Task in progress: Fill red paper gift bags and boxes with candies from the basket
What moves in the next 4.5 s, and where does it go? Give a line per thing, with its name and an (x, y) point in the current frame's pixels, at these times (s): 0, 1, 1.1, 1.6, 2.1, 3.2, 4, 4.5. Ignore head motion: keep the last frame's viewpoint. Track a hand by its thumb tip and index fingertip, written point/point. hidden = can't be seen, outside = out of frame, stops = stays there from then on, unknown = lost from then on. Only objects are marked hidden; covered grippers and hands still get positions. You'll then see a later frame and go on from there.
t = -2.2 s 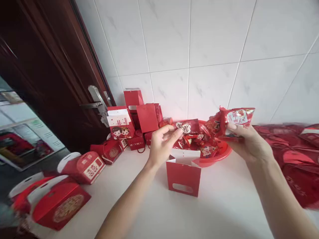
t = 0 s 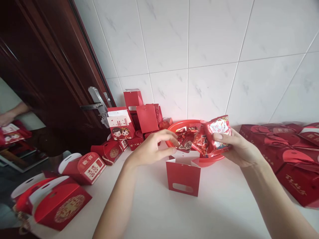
bunch of red and white candy packets: (213, 133) (208, 133) (213, 130) (210, 134) (197, 148) (185, 149) hidden hidden
left hand: (179, 151)/(182, 147) (187, 138)/(189, 136) (187, 138)/(189, 135) (189, 140)/(186, 144) (176, 157)/(182, 156) (179, 164)/(182, 149) (182, 167)/(187, 152) (97, 183)/(101, 183)
right hand: (212, 134)/(203, 131) (201, 130)/(198, 129) (205, 127)/(204, 128) (199, 137)/(198, 134) (192, 152)/(182, 144) (187, 151)/(183, 143) (185, 166)/(185, 167) (169, 154)/(173, 150)

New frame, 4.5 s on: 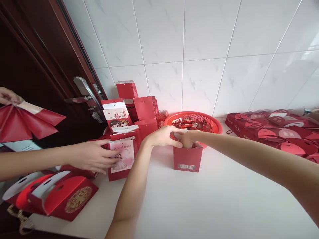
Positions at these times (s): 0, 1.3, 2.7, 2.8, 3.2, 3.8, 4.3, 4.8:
red gift bag with window: (187, 157) (187, 156) (213, 150) (215, 152) (216, 155) (237, 166) (248, 132) (235, 141)
left hand: (108, 170)/(111, 170) (182, 146)/(187, 136) (198, 132)/(199, 124) (199, 132)/(199, 125) (200, 131)/(199, 131) (212, 143)/(215, 137) (215, 133)/(212, 124) (206, 124)/(204, 119)
right hand: (170, 141)/(174, 137) (185, 148)/(187, 144) (220, 131)/(215, 127) (222, 131)/(216, 126) (226, 129)/(217, 128) (251, 143)/(241, 144) (279, 109)/(273, 111) (256, 122)/(248, 123)

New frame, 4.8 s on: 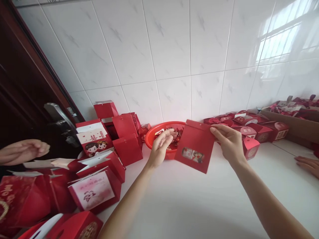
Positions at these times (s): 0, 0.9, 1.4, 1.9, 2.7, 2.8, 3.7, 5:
red gift bag with window: (195, 146) (278, 138) hidden hidden hidden hidden (264, 139) hidden
red gift bag with pink couple picture: (94, 191) (94, 191) (94, 191) (94, 191) (99, 192) (100, 191) (181, 169) (175, 174)
left hand: (172, 135)/(174, 130) (194, 177)/(196, 175) (186, 196)/(190, 191) (81, 201)/(83, 191) (88, 177)/(93, 174) (89, 175)/(95, 174) (182, 152)/(182, 150) (171, 139)/(174, 141)
right hand: (208, 128)/(207, 129) (302, 124)/(299, 123) unknown

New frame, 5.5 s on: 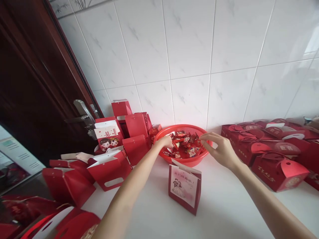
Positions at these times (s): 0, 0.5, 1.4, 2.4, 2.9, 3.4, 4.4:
bunch of small red wrapped candies: hidden (192, 151) (197, 138) stops
red and white wrapped candy: hidden (172, 139) (170, 136) (171, 135) (172, 136) (173, 136) (179, 138)
left hand: (174, 146)/(173, 145) (170, 141)/(172, 138) (170, 124)/(167, 132) (171, 129)/(169, 134) unknown
right hand: (203, 141)/(198, 142) (193, 150)/(190, 149) (194, 139)/(195, 143) (194, 140)/(195, 142) (194, 140)/(195, 141) (195, 140)/(195, 141) (194, 140)/(193, 139)

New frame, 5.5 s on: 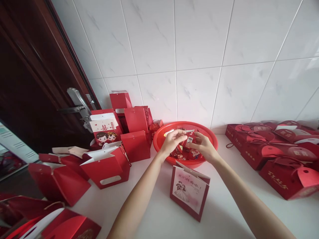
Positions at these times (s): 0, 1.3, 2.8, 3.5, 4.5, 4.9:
bunch of small red wrapped candies: (191, 139) (189, 138) (194, 135) (197, 134) (198, 133) (201, 132)
left hand: (188, 138)/(187, 135) (184, 131)/(183, 134) (179, 156)/(176, 154) (182, 152)/(178, 149) (181, 137)/(183, 136) (182, 126)/(180, 134)
right hand: (185, 143)/(189, 138) (190, 135)/(189, 136) (190, 135)/(193, 135) (192, 134)/(194, 134) (194, 132)/(195, 132) (196, 130)/(197, 130)

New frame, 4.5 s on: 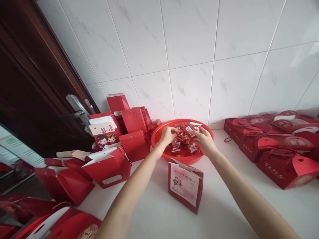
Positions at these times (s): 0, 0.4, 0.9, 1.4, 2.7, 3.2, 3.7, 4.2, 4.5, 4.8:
left hand: (179, 135)/(179, 134) (177, 124)/(177, 132) (181, 125)/(181, 131) (178, 122)/(182, 130) (188, 146)/(189, 146) (184, 132)/(186, 128) (182, 135)/(181, 129) (175, 130)/(174, 124) (175, 129)/(175, 125) (177, 130)/(176, 127)
right hand: (188, 129)/(190, 129) (190, 127)/(192, 126) (187, 130)/(190, 128) (189, 129)/(192, 128) (195, 126)/(198, 125) (194, 127)/(197, 125) (186, 130)/(187, 127) stops

